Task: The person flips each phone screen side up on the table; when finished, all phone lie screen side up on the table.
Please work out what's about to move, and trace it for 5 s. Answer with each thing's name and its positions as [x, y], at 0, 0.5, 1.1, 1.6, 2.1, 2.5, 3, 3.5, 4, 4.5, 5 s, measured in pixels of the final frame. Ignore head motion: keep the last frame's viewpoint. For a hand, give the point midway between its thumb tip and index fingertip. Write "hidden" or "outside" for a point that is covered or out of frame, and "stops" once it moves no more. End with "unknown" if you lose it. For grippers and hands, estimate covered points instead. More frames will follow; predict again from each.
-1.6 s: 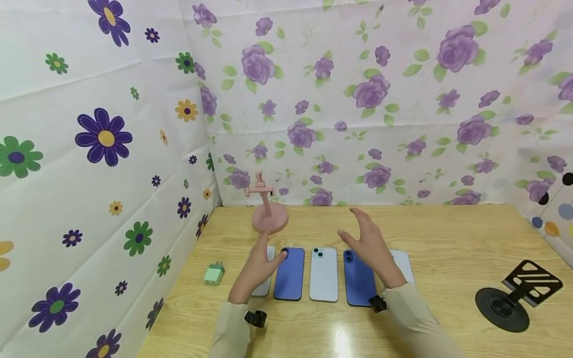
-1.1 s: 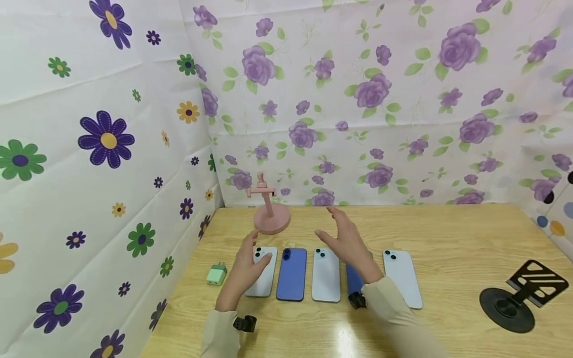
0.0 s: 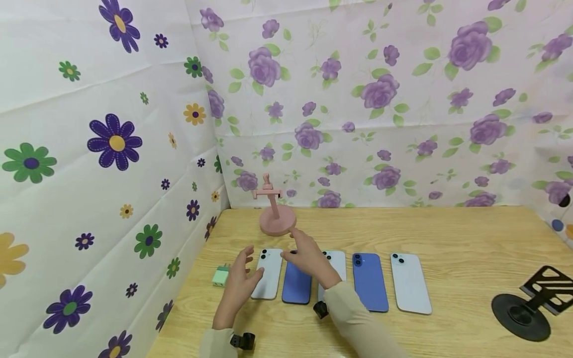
left hand: [256, 255] [259, 263] [263, 273] [262, 277] [261, 278] [261, 277] [261, 277] [261, 276] [265, 276] [272, 272] [272, 269]
right hand: [279, 237] [273, 243] [271, 251] [267, 252] [268, 254] [268, 252] [272, 244] stops

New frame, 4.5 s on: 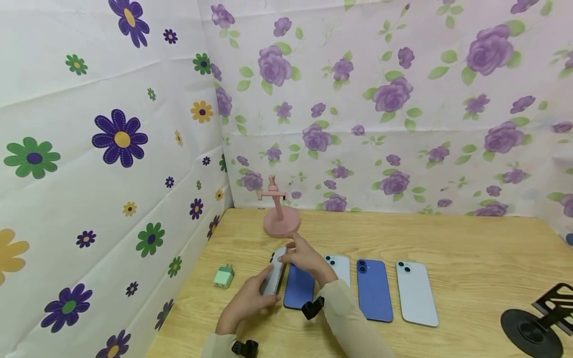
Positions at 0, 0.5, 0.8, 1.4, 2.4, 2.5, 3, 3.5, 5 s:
left hand: [274, 276] [275, 272] [272, 270] [266, 267] [259, 271] [258, 272] [257, 272] [257, 271] [293, 267]
right hand: [278, 243] [277, 244] [275, 247] [272, 254] [272, 254] [271, 254] [271, 255] [271, 257] [297, 245]

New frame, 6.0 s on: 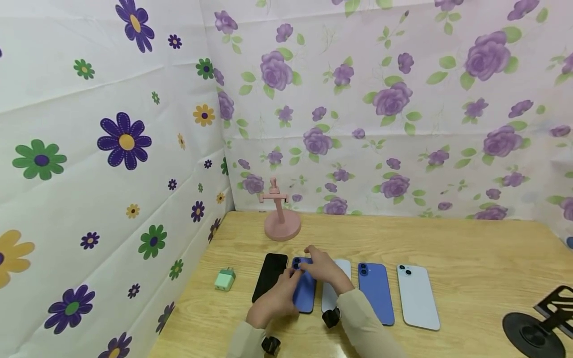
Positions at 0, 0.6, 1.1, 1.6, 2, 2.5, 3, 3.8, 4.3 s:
left hand: [298, 287] [299, 286] [301, 285] [305, 276] [305, 275] [303, 272] [299, 269] [290, 266] [286, 264]

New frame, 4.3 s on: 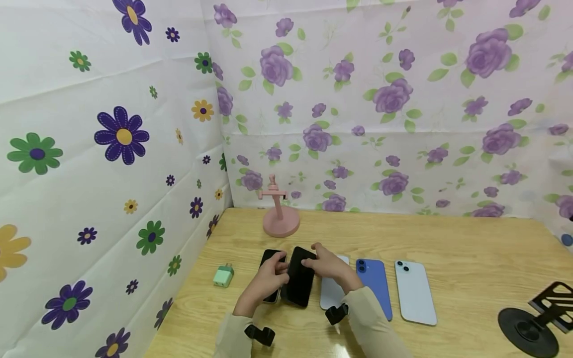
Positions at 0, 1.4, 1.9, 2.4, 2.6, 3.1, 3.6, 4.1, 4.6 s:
left hand: [285, 261] [290, 266] [292, 264] [307, 251] [316, 255] [327, 275] [327, 282] stops
right hand: [303, 250] [298, 260] [299, 256] [313, 243] [322, 242] [332, 246] [332, 249] [333, 250] [334, 245]

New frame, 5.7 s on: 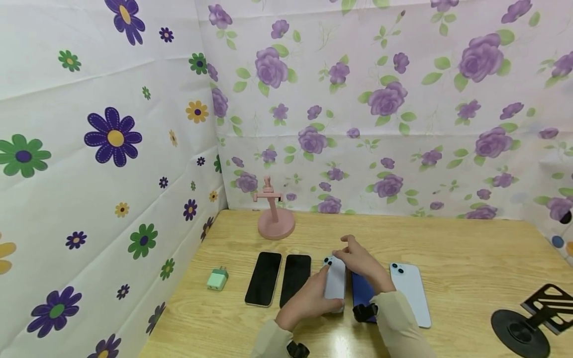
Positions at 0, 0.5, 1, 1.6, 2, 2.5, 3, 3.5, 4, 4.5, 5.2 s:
left hand: [333, 276] [334, 276] [331, 274] [324, 269] [322, 271] [320, 275] [312, 267] [315, 270] [320, 273] [322, 271] [344, 261]
right hand: [332, 243] [333, 242] [331, 248] [323, 254] [323, 262] [322, 269] [324, 270] [327, 272] [328, 272] [328, 262] [350, 247]

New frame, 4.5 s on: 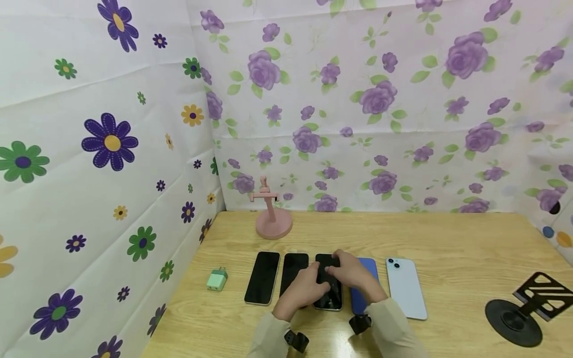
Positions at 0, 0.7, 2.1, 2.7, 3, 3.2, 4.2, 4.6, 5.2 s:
large blue smartphone: [364, 286] [364, 286] [367, 287] [368, 288] [368, 287] [368, 287] [361, 281] [355, 278] [359, 281]
left hand: [319, 268] [340, 257] unknown
right hand: [325, 259] [346, 244] [354, 255] [355, 255] [358, 251] [360, 249] [359, 244] [351, 251] [353, 262]

